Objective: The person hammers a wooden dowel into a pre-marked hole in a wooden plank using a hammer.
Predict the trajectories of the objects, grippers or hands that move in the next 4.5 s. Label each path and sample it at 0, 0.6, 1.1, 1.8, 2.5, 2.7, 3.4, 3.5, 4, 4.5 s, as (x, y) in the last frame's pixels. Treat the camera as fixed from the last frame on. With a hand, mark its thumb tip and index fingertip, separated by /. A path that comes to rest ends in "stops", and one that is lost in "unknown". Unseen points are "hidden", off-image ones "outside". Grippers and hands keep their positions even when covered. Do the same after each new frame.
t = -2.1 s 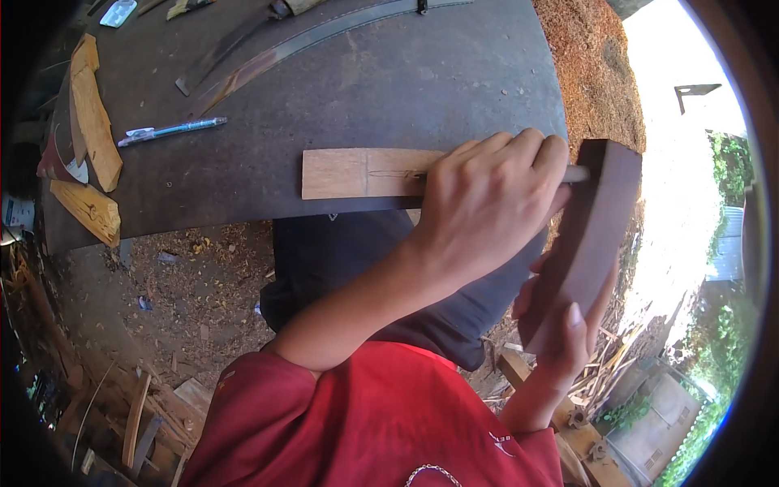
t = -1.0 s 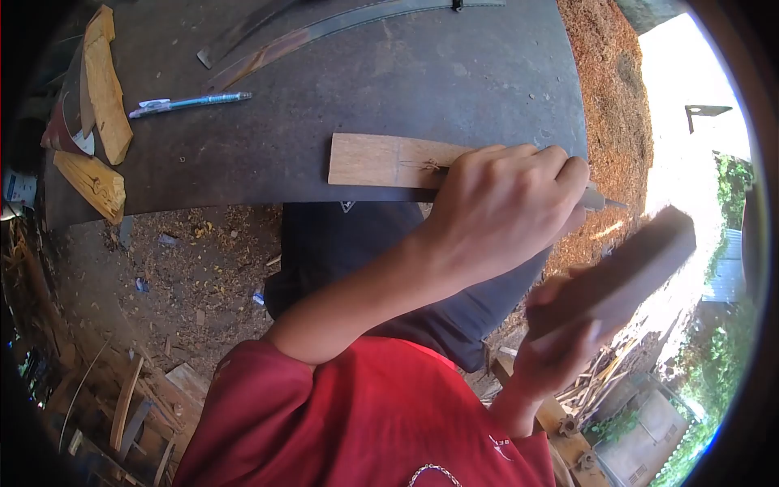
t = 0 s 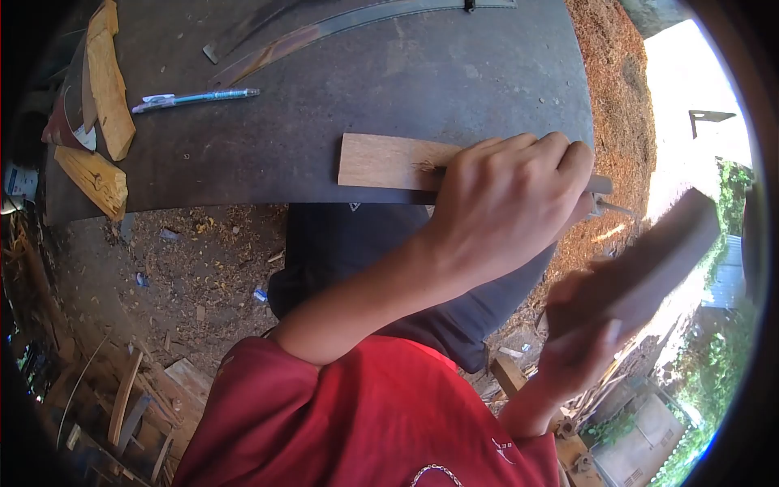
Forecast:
dark brown wooden block mallet: (637, 270) (636, 275) (620, 266) (603, 282) (564, 301) (569, 310) (572, 304) (561, 296) (573, 272) (560, 250)
small chisel with round wooden handle: (523, 178) (520, 175) (517, 177) (512, 184) (499, 208) (500, 215) (507, 236) (513, 239) (345, 72) (307, 163)
left hand: (568, 195)/(556, 179) (568, 193)/(551, 182) (565, 200)/(549, 184) (562, 216)/(546, 195) (536, 248)/(528, 228) (523, 256)/(528, 236) (526, 274)/(519, 253) (533, 274)/(518, 255) (438, 65)/(375, 130) (367, 164)/(357, 144)
right hand: (624, 321)/(638, 259) (622, 324)/(637, 263) (610, 329)/(633, 261) (573, 346)/(608, 273) (526, 358)/(590, 298) (518, 366)/(582, 296) (508, 358)/(568, 289) (506, 356)/(566, 279) (538, 332)/(592, 268) (528, 311)/(583, 238)

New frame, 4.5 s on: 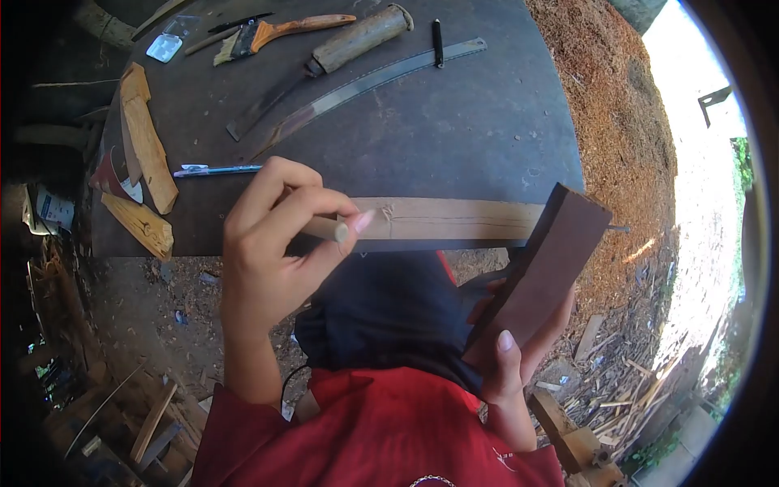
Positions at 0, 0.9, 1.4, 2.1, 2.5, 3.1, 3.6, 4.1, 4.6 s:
dark brown wooden block mallet: (542, 278) (562, 243) (580, 250) (576, 254) (573, 258) (576, 259) (573, 258) (664, 308) (660, 300)
small chisel with round wooden handle: (307, 224) (338, 221) (334, 227) (314, 203) (304, 215) (273, 234) (380, 213) (583, 234) (579, 235)
left hand: (353, 222)/(341, 208) (383, 226)/(386, 194) (376, 211)/(377, 199) (353, 182)/(324, 194) (341, 203)/(327, 194) (312, 222)/(295, 218) (415, 192)/(423, 165) (607, 248)/(605, 235) (609, 246)/(601, 236)
right hand: (508, 337)/(570, 263) (535, 300)/(588, 234) (559, 303)/(600, 241) (550, 300)/(600, 245) (545, 302)/(598, 247) (552, 303)/(602, 242) (538, 304)/(570, 240) (637, 345)/(650, 291) (641, 332)/(646, 284)

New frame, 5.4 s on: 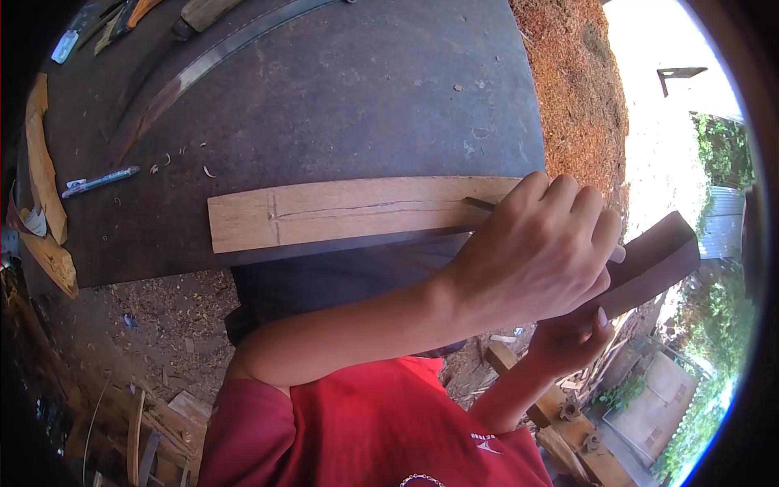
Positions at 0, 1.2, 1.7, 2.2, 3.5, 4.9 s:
dark brown wooden block mallet: (635, 270) (670, 289) (665, 260) (629, 269) (629, 292) (604, 273)
small chisel with round wooden handle: (545, 226) (550, 207) (551, 201) (543, 205) (530, 209) (525, 202)
left hand: (586, 253)/(574, 233) (588, 217)/(579, 203) (590, 204)/(578, 195) (582, 223)/(571, 203) (568, 223)/(556, 211) (562, 216)/(546, 204)
right hand: (604, 315)/(599, 257) (652, 330)/(659, 268) (661, 307)/(638, 255) (633, 325)/(622, 265) (634, 331)/(615, 273) (607, 321)/(590, 257)

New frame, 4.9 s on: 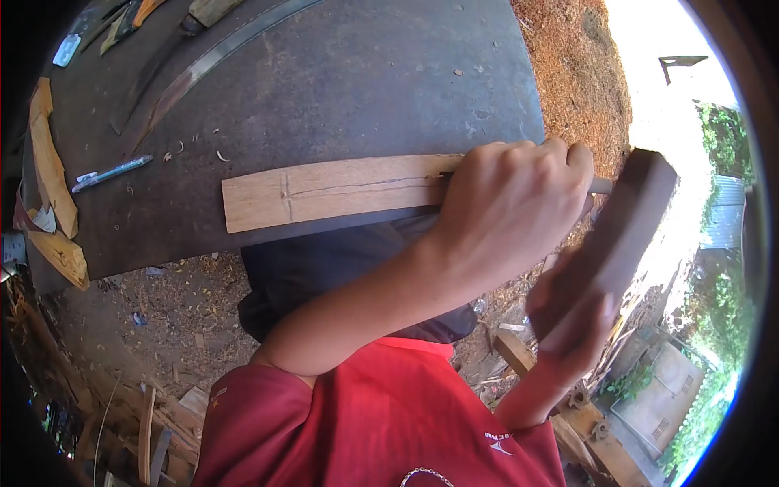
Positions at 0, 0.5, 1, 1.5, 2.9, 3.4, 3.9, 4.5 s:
dark brown wooden block mallet: (607, 250) (605, 257) (627, 258) (613, 251) (620, 221) (642, 229) (622, 240) (633, 246)
small chisel with round wooden handle: (527, 180) (521, 180) (521, 174) (515, 174) (514, 159) (509, 161) (502, 167) (500, 175)
left hand: (564, 193)/(547, 181) (562, 203)/(544, 188) (565, 185)/(543, 175) (558, 175)/(543, 178) (547, 152)/(540, 151) (549, 167)/(532, 156) (547, 182)/(527, 170) (539, 191)/(524, 175)
right hand: (612, 296)/(594, 235) (614, 308)/(584, 249) (635, 301)/(601, 238) (626, 306)/(596, 244) (636, 280)/(601, 214) (648, 282)/(610, 215) (633, 294)/(605, 231) (646, 288)/(609, 228)

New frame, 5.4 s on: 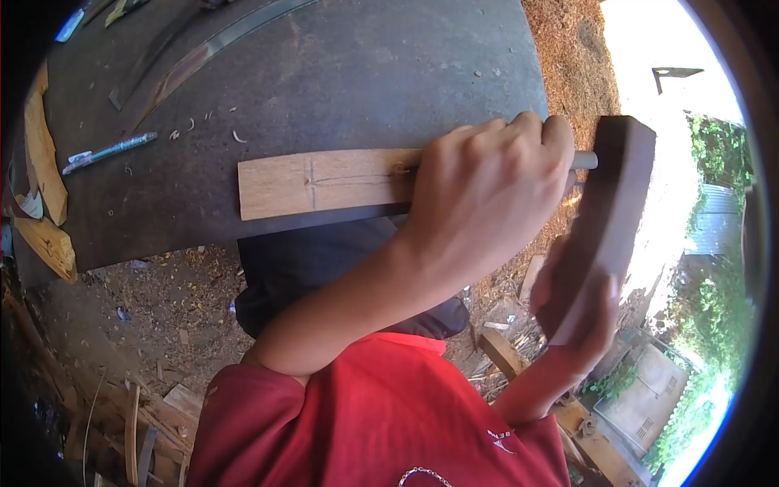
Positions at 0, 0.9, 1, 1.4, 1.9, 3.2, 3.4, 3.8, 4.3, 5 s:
dark brown wooden block mallet: (602, 229) (599, 228) (613, 234) (568, 248) (597, 263) (592, 229) (625, 238) (564, 232) (584, 231) (566, 239)
small chisel with round wooden handle: (502, 164) (497, 160) (497, 162) (495, 175) (492, 181) (481, 167) (479, 168) (473, 163) (466, 166) (451, 166)
left hand: (548, 156)/(532, 162) (542, 154)/(530, 160) (534, 154)/(525, 162) (533, 197)/(523, 179) (527, 207)/(516, 186) (528, 162)/(510, 166) (522, 170)/(503, 171) (519, 179)/(499, 167) (511, 178)/(487, 166) (497, 180)/(476, 166)
right hand: (616, 274)/(591, 221) (622, 274)/(571, 226) (625, 274)/(584, 219) (592, 297)/(563, 232) (606, 302)/(578, 239) (615, 289)/(590, 223) (635, 279)/(603, 211) (589, 290)/(561, 225) (589, 286)/(559, 221) (584, 303)/(551, 235)

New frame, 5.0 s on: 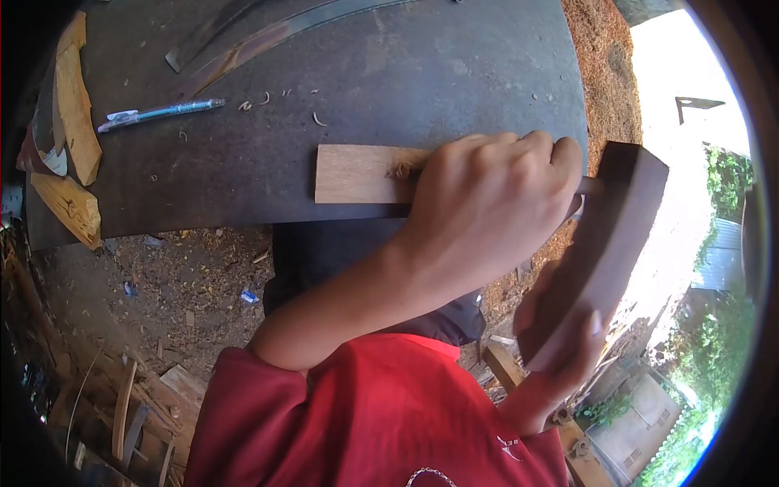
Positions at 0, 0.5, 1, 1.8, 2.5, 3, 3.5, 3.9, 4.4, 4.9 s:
dark brown wooden block mallet: (596, 256) (592, 251) (625, 251) (607, 266) (607, 262) (604, 264) (587, 251) (585, 254) (583, 252) (584, 247)
small chisel with round wooden handle: (509, 179) (494, 172) (499, 171) (206, 174) (350, 159) (351, 142) (351, 147) (348, 149) (504, 233) (517, 204)
left hand: (545, 196)/(534, 182) (545, 188)/(532, 174) (550, 189)/(530, 174) (304, 90)/(284, 144) (401, 157)/(383, 131) (423, 152)/(375, 145) (428, 169)/(372, 149) (410, 148)/(365, 145) (568, 253)/(575, 228) (566, 216)/(567, 208)
right hand: (609, 313)/(582, 252) (618, 312)/(592, 243) (637, 298)/(605, 236) (612, 300)/(606, 254) (610, 297)/(613, 249) (601, 298)/(615, 245) (578, 280)/(574, 235) (572, 282)/(568, 240) (569, 282)/(567, 239) (566, 280)/(563, 235)

